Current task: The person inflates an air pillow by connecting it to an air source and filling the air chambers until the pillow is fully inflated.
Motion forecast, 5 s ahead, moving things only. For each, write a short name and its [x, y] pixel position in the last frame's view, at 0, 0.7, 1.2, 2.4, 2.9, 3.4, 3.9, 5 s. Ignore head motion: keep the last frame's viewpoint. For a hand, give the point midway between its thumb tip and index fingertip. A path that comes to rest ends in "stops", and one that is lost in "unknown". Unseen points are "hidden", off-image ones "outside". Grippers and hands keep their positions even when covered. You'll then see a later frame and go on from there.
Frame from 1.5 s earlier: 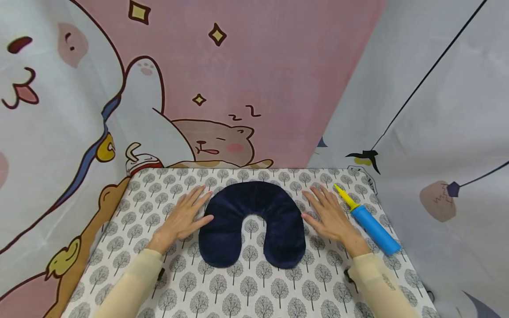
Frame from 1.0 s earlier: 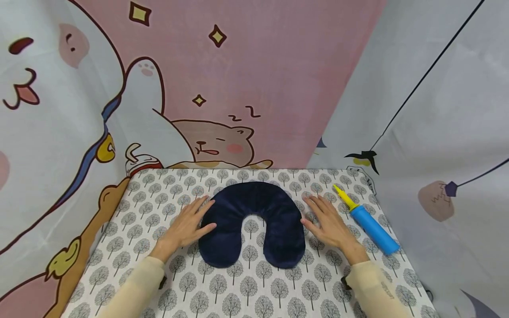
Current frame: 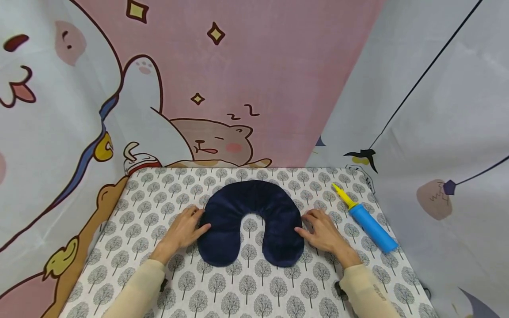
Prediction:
left hand: [212, 218] [212, 221] [212, 220] [209, 194] [215, 202] [242, 229] [250, 239] [245, 240]
right hand: [305, 225] [305, 229] [304, 230] [282, 246] [293, 237] [298, 213] [292, 202] [289, 204]

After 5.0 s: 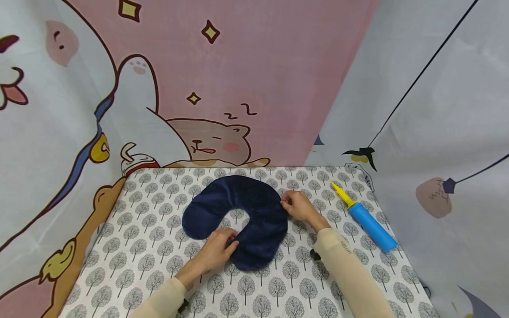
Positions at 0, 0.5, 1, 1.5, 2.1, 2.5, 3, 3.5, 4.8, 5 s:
left hand: [243, 240] [230, 233] [214, 232] [216, 229] [259, 230] [273, 239] [273, 245] [268, 243] [260, 234] [261, 234]
right hand: [287, 204] [288, 212] [281, 229] [281, 229] [288, 229] [289, 232] [290, 233] [289, 235] [272, 228] [273, 228]

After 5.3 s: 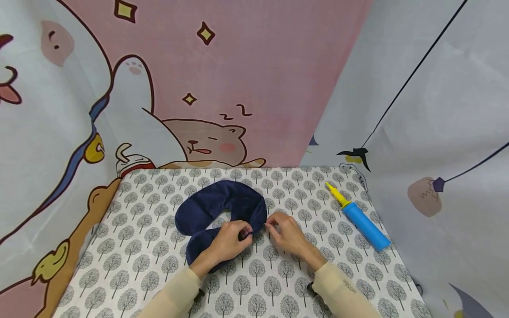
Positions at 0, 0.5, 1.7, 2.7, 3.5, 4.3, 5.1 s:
navy U-shaped inflatable neck pillow: [238, 210] [240, 218] [235, 210] [236, 212] [246, 220] [238, 223] [238, 224]
left hand: [257, 236] [257, 251] [274, 224] [275, 230] [274, 242] [286, 222] [280, 224]
right hand: [272, 226] [281, 219] [281, 216] [283, 215] [291, 206] stops

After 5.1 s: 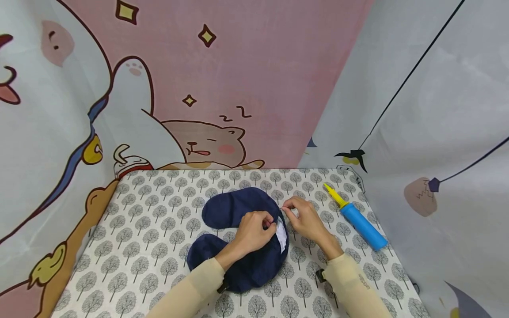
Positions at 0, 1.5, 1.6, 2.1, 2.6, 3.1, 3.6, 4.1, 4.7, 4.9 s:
navy U-shaped inflatable neck pillow: [238, 224] [252, 246] [252, 245] [252, 246] [252, 245] [252, 245] [252, 245] [253, 247] [253, 252] [253, 252]
left hand: [279, 225] [265, 223] [264, 223] [260, 226] [259, 227] [259, 227] [258, 227] [263, 225] [278, 227] [280, 228]
right hand: [289, 210] [294, 208] [295, 209] [287, 230] [285, 243] [284, 245] [283, 245] [285, 240] [286, 230] [285, 228]

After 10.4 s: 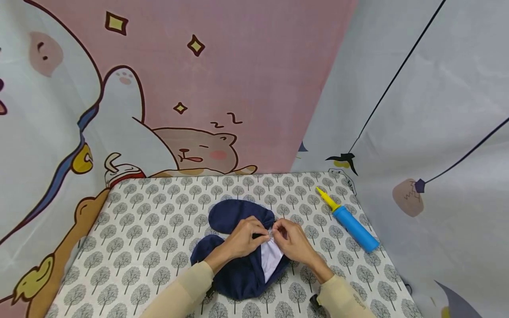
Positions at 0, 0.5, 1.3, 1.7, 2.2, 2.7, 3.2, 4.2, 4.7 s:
navy U-shaped inflatable neck pillow: [247, 260] [248, 259] [248, 259] [249, 259] [250, 259] [250, 259] [249, 258] [247, 247] [247, 247]
blue and yellow hand pump: [351, 223] [351, 223] [351, 223] [351, 223] [351, 223] [350, 224] [350, 222] [316, 221] [315, 220]
left hand: [275, 238] [276, 239] [275, 237] [275, 237] [275, 237] [275, 237] [274, 235] [268, 220] [267, 218]
right hand: [279, 233] [280, 230] [280, 226] [297, 218] [342, 213] [356, 220] [354, 219] [329, 224] [328, 223]

